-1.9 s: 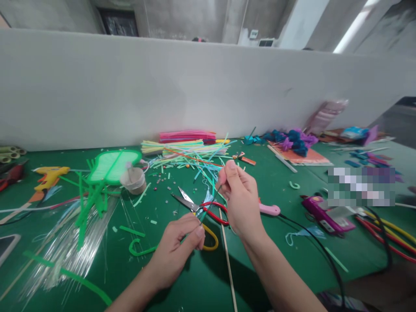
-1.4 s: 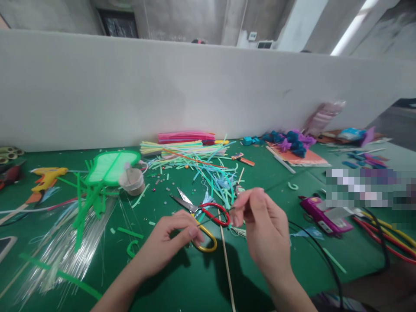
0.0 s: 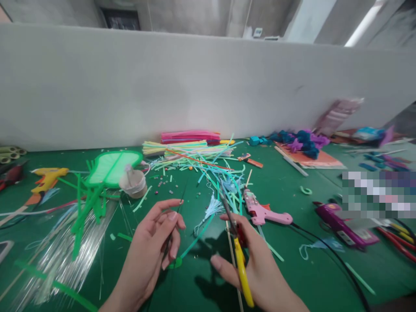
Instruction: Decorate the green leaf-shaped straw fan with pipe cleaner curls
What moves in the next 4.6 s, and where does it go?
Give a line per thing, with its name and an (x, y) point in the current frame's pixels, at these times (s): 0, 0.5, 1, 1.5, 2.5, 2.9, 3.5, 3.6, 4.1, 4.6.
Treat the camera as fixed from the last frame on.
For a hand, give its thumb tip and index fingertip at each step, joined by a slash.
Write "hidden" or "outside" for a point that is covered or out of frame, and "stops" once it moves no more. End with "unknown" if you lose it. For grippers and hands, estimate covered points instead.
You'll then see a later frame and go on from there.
scissors with red and yellow handles: (234, 232) (210, 232) (207, 232) (201, 230) (198, 233) (202, 237) (198, 214) stops
thin dark green wire: (177, 217) (184, 219) (186, 219) (182, 219) (180, 220) (176, 218) (184, 225) (187, 226) (192, 226) (195, 225)
left hand: (179, 211)/(181, 203) (187, 218)/(185, 220) (187, 222)/(185, 229) (187, 221)/(185, 228) (188, 220)/(185, 227) (179, 218)/(177, 224) (187, 224)/(184, 234) (190, 226)/(187, 238) (196, 230)/(193, 244) (196, 231)/(196, 243)
right hand: (213, 257)/(219, 218) (190, 278)/(207, 214) (189, 260)/(205, 211) (179, 268)/(198, 213) (178, 280)/(194, 216) (194, 284)/(200, 220) (203, 221)/(195, 216) (196, 222)/(189, 218) (197, 226)/(191, 229) (197, 230)/(198, 232)

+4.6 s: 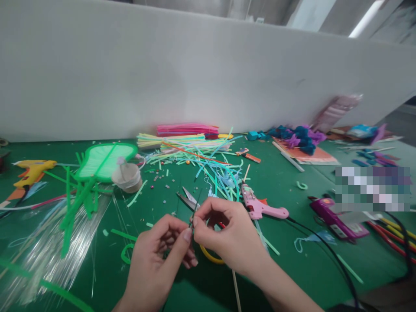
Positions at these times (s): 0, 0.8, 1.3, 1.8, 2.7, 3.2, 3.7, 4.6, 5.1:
thin dark green wire: (192, 222) (191, 219) (191, 221) (193, 219) (190, 219) (189, 221) (189, 223) (182, 219) (177, 218)
left hand: (194, 228)/(193, 241) (192, 224)/(191, 234) (193, 226)/(191, 240) (193, 224)/(192, 237) (191, 225)/(191, 239) (189, 226)/(188, 235) (191, 229)/(191, 238) (186, 223)/(179, 231) (175, 221)/(183, 231)
right hand: (194, 227)/(195, 229) (198, 222)/(195, 225) (194, 220)/(195, 227) (200, 214)/(200, 222) (218, 203)/(216, 208) (196, 219)/(203, 211) (196, 217)/(211, 217) (195, 223)/(203, 218) (193, 225)/(199, 223)

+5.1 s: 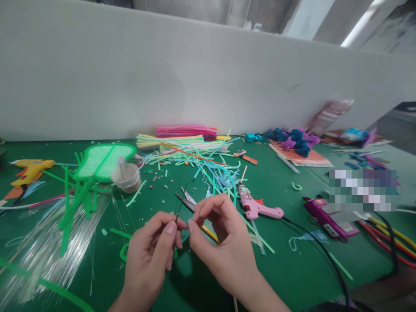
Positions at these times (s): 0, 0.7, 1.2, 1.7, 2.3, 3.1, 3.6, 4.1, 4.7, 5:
thin dark green wire: (177, 217) (187, 219) (187, 220) (190, 221) (187, 219) (189, 215) (181, 217) (184, 215) (195, 220) (194, 221)
left hand: (175, 219)/(182, 228) (184, 229)/(189, 229) (183, 231)/(188, 228) (187, 233)/(191, 240) (185, 226)/(190, 238) (189, 226)/(190, 234) (180, 219)/(186, 229) (184, 220)/(187, 235) (189, 230)/(195, 248) (188, 233)/(197, 244)
right hand: (192, 222)/(198, 220) (193, 222)/(188, 218) (192, 223)/(188, 223) (193, 222)/(191, 226) (193, 222)/(190, 221) (194, 216)/(191, 220) (193, 217)/(195, 220) (191, 217)/(189, 211) (199, 208)/(196, 210) (196, 214)/(197, 214)

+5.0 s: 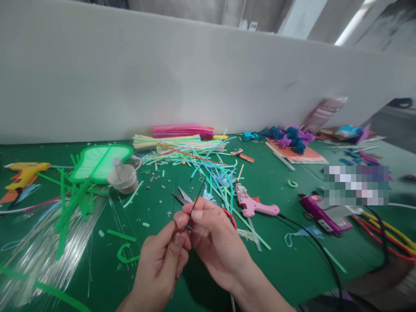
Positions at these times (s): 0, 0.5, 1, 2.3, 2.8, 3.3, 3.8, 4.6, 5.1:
thin dark green wire: (189, 219) (189, 219) (186, 217) (188, 216) (192, 218) (191, 217) (179, 214) (185, 212) (184, 212)
left hand: (183, 232)/(193, 242) (182, 231)/(192, 241) (181, 227)/(185, 251) (186, 224)/(193, 223) (190, 224)/(195, 219) (188, 226)/(194, 222) (180, 218)/(185, 212) (184, 217)/(186, 217) (183, 216)/(186, 219)
right hand: (190, 213)/(192, 213) (185, 222)/(187, 216) (191, 210)/(187, 207) (194, 210)/(191, 205) (200, 208)/(198, 212) (202, 208)/(198, 213) (191, 206)/(190, 198) (192, 210)/(189, 211) (190, 208)/(189, 208)

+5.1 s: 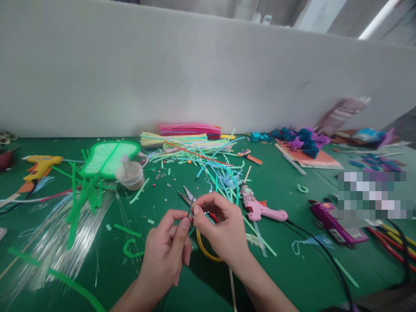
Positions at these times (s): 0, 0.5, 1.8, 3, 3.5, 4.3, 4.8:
thin dark green wire: (189, 213) (190, 213) (203, 226) (198, 225) (194, 221) (186, 222) (143, 213)
left hand: (189, 217)/(190, 220) (192, 217)/(191, 219) (205, 234)/(200, 250) (197, 236)/(196, 241) (192, 229)/(191, 238) (190, 226)/(190, 221) (149, 194)/(154, 195)
right hand: (196, 209)/(194, 210) (203, 205)/(200, 203) (214, 202)/(210, 206) (206, 220)/(204, 224) (207, 221)/(205, 225) (205, 214)/(212, 242) (202, 254)/(208, 218)

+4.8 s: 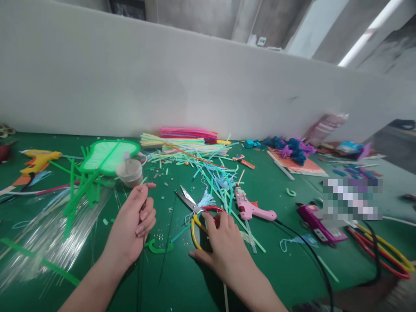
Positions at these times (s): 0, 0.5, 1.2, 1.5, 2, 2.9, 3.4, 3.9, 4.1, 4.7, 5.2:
scissors with red and yellow handles: (198, 210) (206, 199) (221, 199) stops
thin dark green wire: (144, 204) (153, 205) (146, 200) (159, 170) (168, 165) (177, 158) (178, 162) (193, 175) (195, 175) (210, 158) (212, 153)
thin dark green wire: hidden hidden hidden (178, 161) (171, 173) (177, 161) (179, 165) (192, 177) (195, 177) (210, 158) (212, 153)
left hand: (150, 186)/(154, 188) (166, 192)/(162, 196) (151, 185)/(149, 188) (166, 150)/(161, 152) (175, 147)/(172, 133) (185, 145)/(190, 140) (185, 143)/(184, 139) (203, 154)/(202, 146) (205, 158)/(206, 150) (201, 166)/(217, 153) (198, 169)/(215, 150)
right hand: (196, 248)/(204, 215) (203, 220)/(214, 198) (174, 190)/(176, 194) (179, 157)/(180, 170) (171, 159)/(165, 160) (176, 160)/(178, 166) (179, 170)/(183, 173) (198, 142)/(197, 127) (201, 140)/(199, 139) (228, 152)/(224, 151) (230, 153)/(235, 162)

